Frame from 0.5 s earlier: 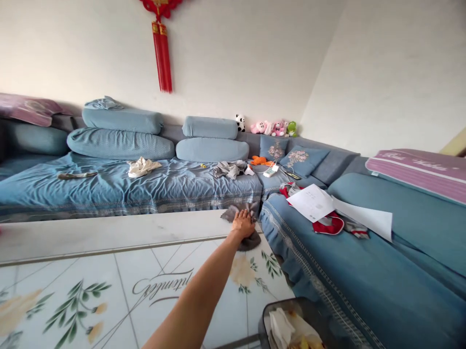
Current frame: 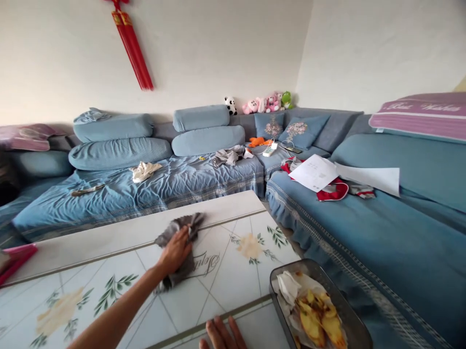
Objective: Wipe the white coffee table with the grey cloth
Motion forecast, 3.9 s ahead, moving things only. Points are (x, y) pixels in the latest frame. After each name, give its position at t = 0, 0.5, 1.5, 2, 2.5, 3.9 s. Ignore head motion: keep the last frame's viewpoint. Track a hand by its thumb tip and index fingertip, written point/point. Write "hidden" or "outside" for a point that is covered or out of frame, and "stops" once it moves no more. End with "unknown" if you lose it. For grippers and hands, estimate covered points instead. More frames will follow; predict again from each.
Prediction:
grey cloth: (178, 248) (256, 240) (182, 254) (241, 231) (242, 205) (108, 320)
left hand: (190, 244)/(195, 232) (265, 249)/(270, 233) (197, 249)/(202, 235) (245, 237)/(250, 224) (250, 202)/(248, 196) unknown

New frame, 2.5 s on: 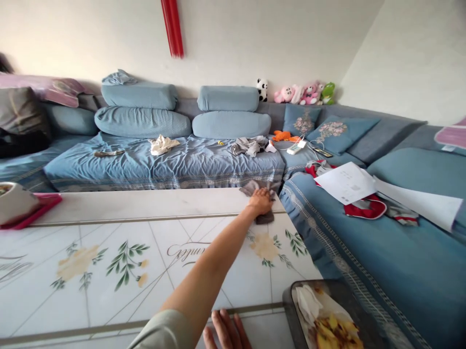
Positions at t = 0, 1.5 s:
grey cloth: (259, 200) (120, 283)
right hand: (213, 332)/(205, 322) (122, 315)/(133, 279)

